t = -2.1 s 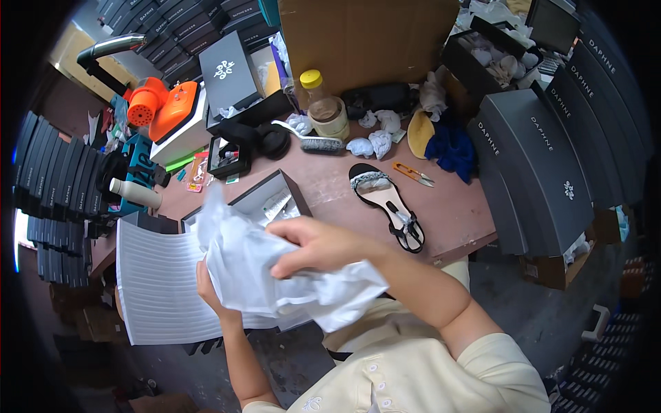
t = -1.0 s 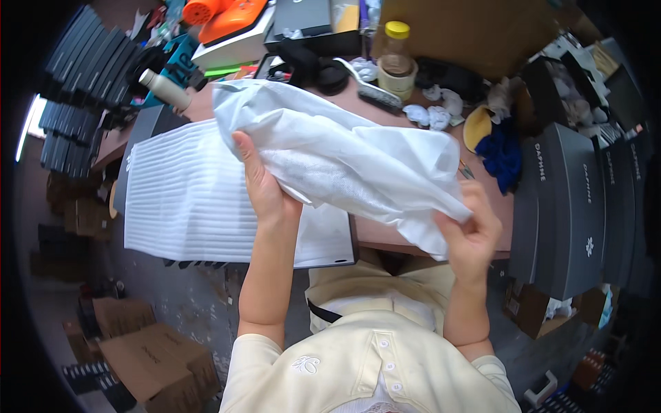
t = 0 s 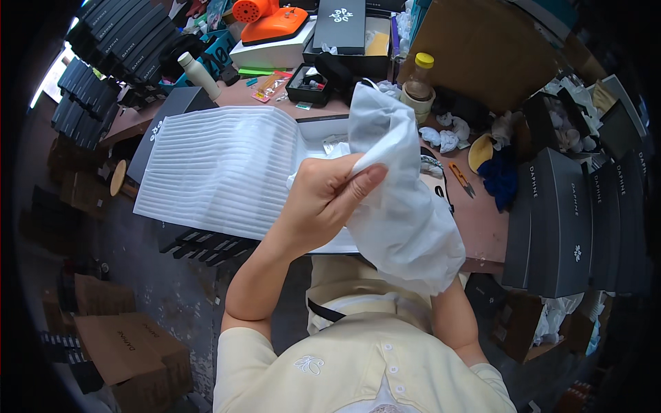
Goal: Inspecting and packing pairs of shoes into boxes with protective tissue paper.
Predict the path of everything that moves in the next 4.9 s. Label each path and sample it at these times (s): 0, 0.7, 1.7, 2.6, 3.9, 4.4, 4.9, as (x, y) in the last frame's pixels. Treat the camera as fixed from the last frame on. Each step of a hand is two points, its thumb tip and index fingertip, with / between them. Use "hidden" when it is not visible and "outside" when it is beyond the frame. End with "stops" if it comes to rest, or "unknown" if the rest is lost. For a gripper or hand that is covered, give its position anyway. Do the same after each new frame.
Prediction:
black heeled sandal with silver strap: hidden (411, 200) (387, 211) (394, 219) (392, 239) (389, 230) (390, 228)
white fabric dust bag: (398, 196) (314, 151) (296, 121) stops
white tissue paper wad: hidden (411, 186) (389, 188) (418, 214) (462, 226) (386, 221) (395, 202)
left hand: (382, 173)/(380, 182) (316, 202)/(314, 190) (392, 246)/(371, 216) (393, 277)/(370, 224) (394, 293)/(373, 240) (395, 281)/(370, 233) (391, 269)/(370, 226)
right hand: (393, 224)/(404, 187) (403, 248)/(416, 221) (393, 200)/(390, 174) (428, 223)/(428, 202) (460, 244)/(479, 224) (415, 229)/(406, 213) (405, 210)/(400, 184)

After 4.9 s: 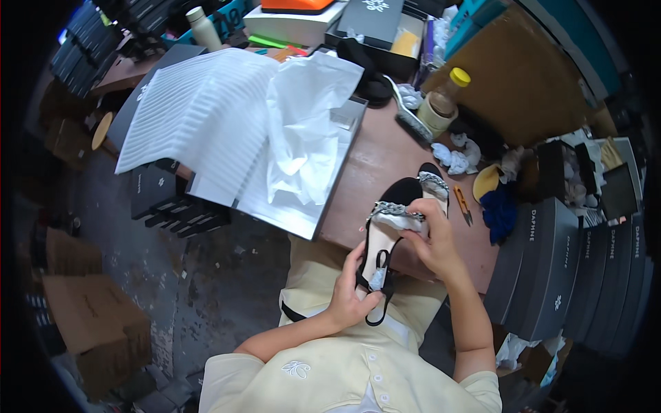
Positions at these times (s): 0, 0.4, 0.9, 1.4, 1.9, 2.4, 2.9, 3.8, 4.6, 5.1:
black heeled sandal with silver strap: (434, 193) (434, 193) (434, 193) (434, 193) (434, 193) (434, 193) (440, 210) (446, 211) (446, 233) (442, 237)
black heeled sandal with silver strap: (386, 246) (387, 229) (386, 228) (383, 229) (382, 237) (380, 199) (393, 203) (406, 200) (385, 221) (387, 228)
white tissue paper wad: (399, 221) (394, 213) (392, 204) (392, 207) (390, 217) (383, 179) (397, 185) (408, 176) (387, 195) hidden
left hand: (381, 290)/(366, 240) (375, 239)/(372, 217) (386, 211)/(394, 196) (374, 219)/(373, 193) (368, 268)/(358, 248) (375, 234)/(365, 217) (390, 247)/(377, 218) (389, 226)/(402, 213) (364, 239)/(377, 228) (386, 259)/(390, 270)
right hand: (406, 231)/(409, 204) (404, 218)/(412, 203) (405, 214)/(407, 202) (400, 192)/(412, 186) (437, 165)/(437, 162) (435, 176)/(452, 183) (430, 239)/(446, 225) (454, 246)/(452, 224) (441, 274)/(445, 257) (449, 289)/(423, 292)

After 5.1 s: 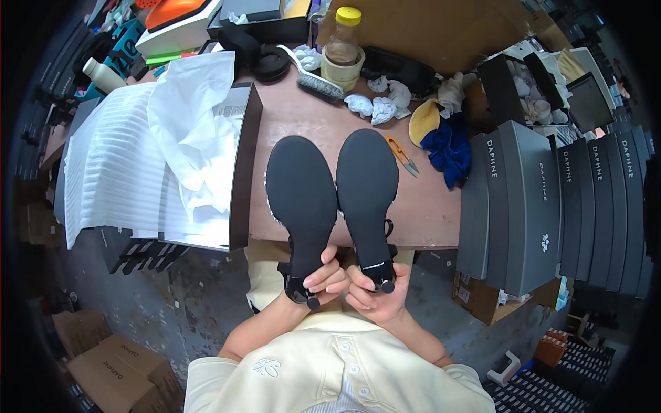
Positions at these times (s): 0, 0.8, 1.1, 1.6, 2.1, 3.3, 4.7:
black heeled sandal with silver strap: (369, 206) (382, 196) (376, 177) (376, 177) (376, 177) hidden (365, 188)
black heeled sandal with silver strap: (303, 215) (305, 215) (314, 219) (306, 225) (311, 217) (315, 224) (283, 183)
white tissue paper wad: hidden hidden (306, 187) hidden hidden hidden (290, 159)
black oval sponge: (240, 43) (240, 43) (240, 43) (235, 31) (270, 55) (329, 165) (418, 207)
left hand: (316, 246)/(320, 259) (307, 240)/(320, 246) (306, 235)/(328, 224) (287, 252)/(321, 245) (310, 241)/(324, 232) (282, 237)/(311, 252) (395, 252)/(363, 199)
right hand: (401, 259)/(368, 272) (385, 239)/(407, 212) (411, 215)/(429, 167) (248, 43)/(240, 17) (279, 67)/(266, 45) (336, 198)/(314, 174) (428, 212)/(411, 186)

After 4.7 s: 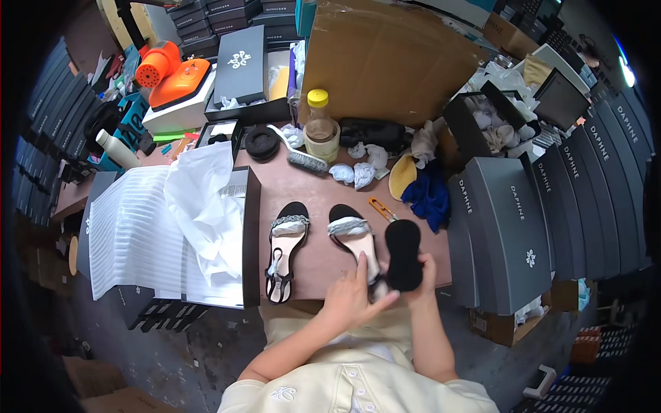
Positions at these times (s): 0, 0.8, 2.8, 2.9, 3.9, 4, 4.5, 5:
black heeled sandal with silver strap: (356, 246) (320, 283) (347, 260) stops
black heeled sandal with silver strap: (285, 249) (285, 249) (311, 239) (311, 240) (375, 257) (384, 260) (408, 273) hidden
white fabric dust bag: (202, 199) (202, 199) (202, 199) (202, 199) (266, 257) (281, 264) (302, 261) (327, 226)
white tissue paper wad: (289, 228) (289, 228) (309, 223) (309, 223) hidden hidden hidden hidden
black oval sponge: (403, 255) (312, 291) (248, 136) stops
left hand: (388, 297)/(355, 256) (325, 320)/(322, 301) (191, 140)/(172, 117) (197, 147)/(182, 134) (246, 185)/(238, 170) (277, 193)/(279, 178) (361, 294)/(352, 283) (336, 335)/(308, 295)
right hand: (416, 258)/(398, 237) (318, 305)/(306, 294) (309, 297)/(319, 249) (309, 295)/(317, 248) (452, 290)/(405, 281) (461, 286)/(412, 288) (402, 260)/(396, 252) (336, 247)/(334, 234)

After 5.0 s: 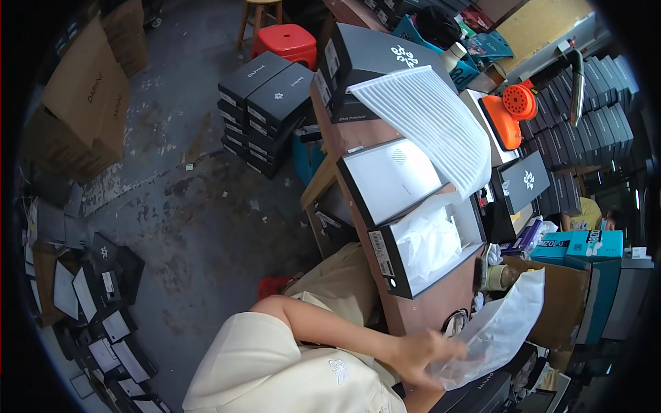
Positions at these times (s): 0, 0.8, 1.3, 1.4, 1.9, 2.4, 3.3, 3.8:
black heeled sandal with silver strap: (454, 323) (454, 323) (454, 323) (454, 323) (454, 323) (454, 323) (454, 323) (453, 339)
white fabric dust bag: (496, 330) (501, 355) (491, 289) (478, 243) (513, 292) stops
white fabric dust bag: (428, 240) (428, 240) (536, 192) (551, 182) (552, 286) (534, 333) (497, 296) (496, 311)
left hand: (445, 375)/(465, 346) (471, 333)/(507, 311) (491, 180)/(503, 172) (520, 170)/(528, 154) (510, 281)/(524, 271) (502, 272)/(506, 258) (496, 270)/(499, 264) (504, 271)/(507, 268)
right hand: (468, 334)/(464, 323) (476, 344)/(484, 334) (470, 282)/(467, 279) (441, 247)/(445, 250) (528, 317)/(537, 286) (512, 352)/(521, 350) (446, 325)/(455, 319) (449, 325)/(454, 322)

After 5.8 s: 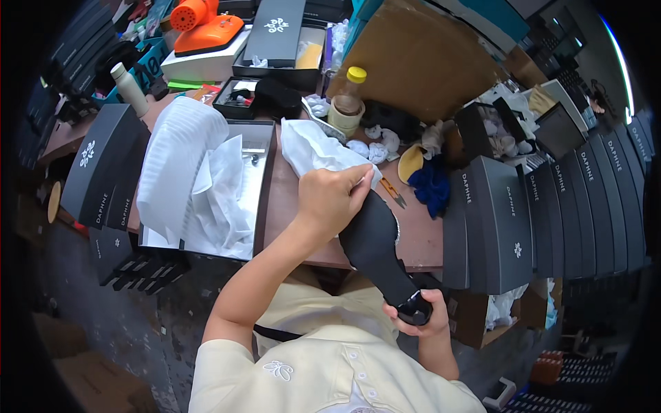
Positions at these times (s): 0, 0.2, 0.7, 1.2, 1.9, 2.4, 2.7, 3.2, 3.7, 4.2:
black heeled sandal with silver strap: (380, 256) (372, 266) (373, 218) hidden hidden hidden hidden hidden hidden hidden
white fabric dust bag: (320, 153) (339, 180) (366, 211) (348, 238) (370, 263) (394, 251) (401, 251) (331, 224) (244, 188) (248, 160)
white ribbed foam sheet: (176, 165) (176, 165) (176, 165) (176, 165) (176, 165) (176, 167) (151, 186) (239, 194) (296, 179) (268, 173)
left hand: (370, 173)/(370, 169) (384, 213)/(386, 206) (335, 208)/(342, 203) (381, 163)/(379, 188) (365, 258)/(374, 250) (164, 240)/(174, 254) (201, 191)/(184, 176) (240, 209)/(242, 176) (241, 216)/(234, 189) (250, 199)/(249, 182)
right hand: (428, 292)/(387, 292) (394, 285)/(372, 270) (359, 255)/(360, 238) (360, 237)/(375, 189) (386, 243)/(376, 223) (422, 200)/(402, 196) (402, 204)/(382, 206) (284, 108)/(272, 145) (237, 144)/(245, 143) (294, 113)/(290, 94)

